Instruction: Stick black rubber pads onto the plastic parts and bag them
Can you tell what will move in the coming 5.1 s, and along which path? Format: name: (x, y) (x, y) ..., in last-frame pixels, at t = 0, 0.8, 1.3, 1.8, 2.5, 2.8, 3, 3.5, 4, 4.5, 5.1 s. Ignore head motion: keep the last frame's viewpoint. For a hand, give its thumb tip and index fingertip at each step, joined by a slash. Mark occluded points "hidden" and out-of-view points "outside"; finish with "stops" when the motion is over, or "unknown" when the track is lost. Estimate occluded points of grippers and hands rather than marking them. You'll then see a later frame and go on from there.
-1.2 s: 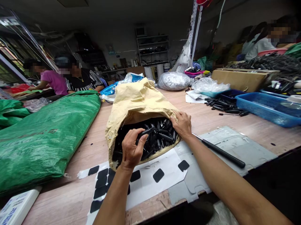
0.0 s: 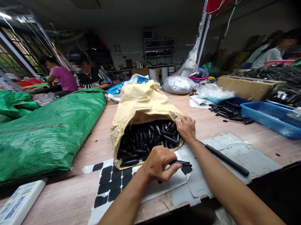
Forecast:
small mallet with black handle: (217, 153) (217, 153) (217, 153) (217, 153) (217, 153) (217, 153) (217, 153) (237, 173) (199, 224) (192, 221) (215, 181)
black plastic part: (178, 163) (177, 163) (176, 164) (176, 164) (177, 164) (175, 159) (170, 169) (165, 175) stops
left hand: (181, 167)/(173, 167) (181, 167)/(173, 168) (182, 167)/(173, 168) (181, 167)/(173, 168) (181, 168)/(173, 169) (178, 162)/(173, 164) (172, 170)/(170, 170) (164, 179)/(165, 175) (162, 180)/(165, 174) (162, 180)/(166, 176) (164, 181)/(164, 176)
right hand: (176, 120)/(178, 115) (176, 120)/(178, 115) (178, 119)/(178, 115) (178, 119)/(178, 115) (179, 119)/(178, 115) (179, 119)/(178, 115) (189, 130)/(192, 124) (222, 164)/(221, 160) (193, 204)/(183, 180) (188, 200)/(177, 177) (206, 169)/(199, 160)

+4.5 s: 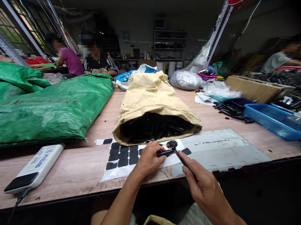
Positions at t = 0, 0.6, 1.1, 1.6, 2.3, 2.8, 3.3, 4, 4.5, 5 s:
small mallet with black handle: (192, 173) (212, 156) (214, 155) (214, 154) (216, 157) (217, 155) (216, 155) stops
black plastic part: (166, 153) (166, 154) (148, 132) (118, 117) (173, 208) hidden hidden hidden hidden hidden
left hand: (163, 157)/(167, 154) (165, 158)/(166, 153) (147, 132)/(153, 133) (120, 117)/(126, 117) (172, 210)/(171, 214) (175, 220)/(173, 200) (139, 136)/(134, 124) (122, 129)/(122, 116) (103, 122)/(113, 112) (95, 125)/(112, 114)
right hand: (185, 171)/(179, 153) (203, 152)/(198, 145) (201, 150)/(199, 144) stops

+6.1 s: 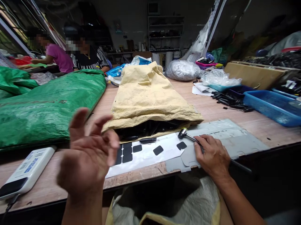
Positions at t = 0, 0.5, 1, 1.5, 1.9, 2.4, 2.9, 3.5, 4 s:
small mallet with black handle: (210, 148) (209, 149) (211, 151) (192, 175) (188, 171) (208, 155) (207, 148) stops
black plastic part: (148, 141) (148, 141) (159, 152) (156, 153) (156, 152) (158, 153) (162, 156) hidden hidden
left hand: (98, 133)/(104, 112) (145, 143)/(145, 139) (158, 155)/(158, 150) (156, 157)/(158, 151) (156, 156)/(158, 153) (156, 157)/(157, 152) (162, 162)/(163, 158) outside/(175, 190) (132, 140)/(132, 136)
right hand: (198, 143)/(196, 137) (198, 144)/(196, 138) (199, 145)/(198, 143) (181, 166)/(172, 152) (180, 167)/(168, 152) (195, 148)/(191, 141) (195, 144)/(192, 139) stops

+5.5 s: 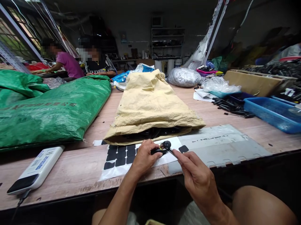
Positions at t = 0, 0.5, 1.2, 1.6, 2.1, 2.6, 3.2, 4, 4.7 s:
small mallet with black handle: (192, 167) (192, 168) (208, 152) (208, 152) (208, 151) (208, 152) (208, 151) (199, 164) (197, 167)
black plastic part: (159, 151) (159, 151) (162, 151) (175, 199) hidden hidden hidden hidden hidden
black plastic part: hidden hidden hidden hidden hidden (134, 139) (159, 149) (163, 151) (162, 151)
left hand: (161, 154)/(163, 151) (160, 153)/(162, 151) (164, 154)/(164, 152) (175, 203)/(175, 204) (171, 190)/(172, 189) (137, 140)/(136, 137) (160, 151)/(162, 148) (163, 155)/(164, 151) (161, 154)/(164, 151)
right hand: (183, 163)/(173, 150) (186, 163)/(175, 150) (195, 146)/(191, 141) (195, 147)/(192, 142) (195, 146)/(192, 141) (195, 146)/(192, 141) (195, 146)/(192, 141) (189, 156)/(182, 147) (187, 160)/(177, 149)

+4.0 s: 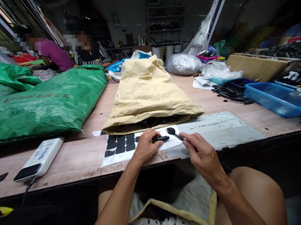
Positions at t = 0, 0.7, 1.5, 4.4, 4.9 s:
small mallet with black handle: (196, 148) (193, 150) (209, 136) stops
black plastic part: (161, 139) (160, 139) (134, 110) hidden hidden
left hand: (161, 143)/(162, 139) (160, 142)/(162, 139) (136, 113)/(138, 115) unknown
right hand: (186, 142)/(180, 134) (184, 145)/(175, 136) (195, 132)/(193, 127) stops

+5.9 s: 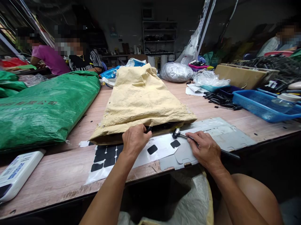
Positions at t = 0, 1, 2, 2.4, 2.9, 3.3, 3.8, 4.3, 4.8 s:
small mallet with black handle: (202, 143) (202, 144) (201, 143) (201, 143) (201, 143) (201, 143) (202, 144) (189, 158) (185, 164)
black plastic part: (148, 130) (153, 149) (158, 151) (156, 152) (154, 154) (155, 153) (151, 151) stops
left hand: (149, 132)/(146, 134) (149, 155)/(152, 149) (151, 155)/(158, 145) (152, 155)/(156, 149) (149, 154)/(154, 153) (149, 155)/(154, 153) (152, 154)/(153, 149) stops
right hand: (190, 138)/(187, 134) (190, 140)/(187, 133) (158, 155)/(155, 154) (157, 154)/(159, 157) (155, 155)/(159, 160) (155, 156)/(156, 154) (189, 139)/(192, 139) (176, 149)/(172, 137) (175, 153)/(164, 138)

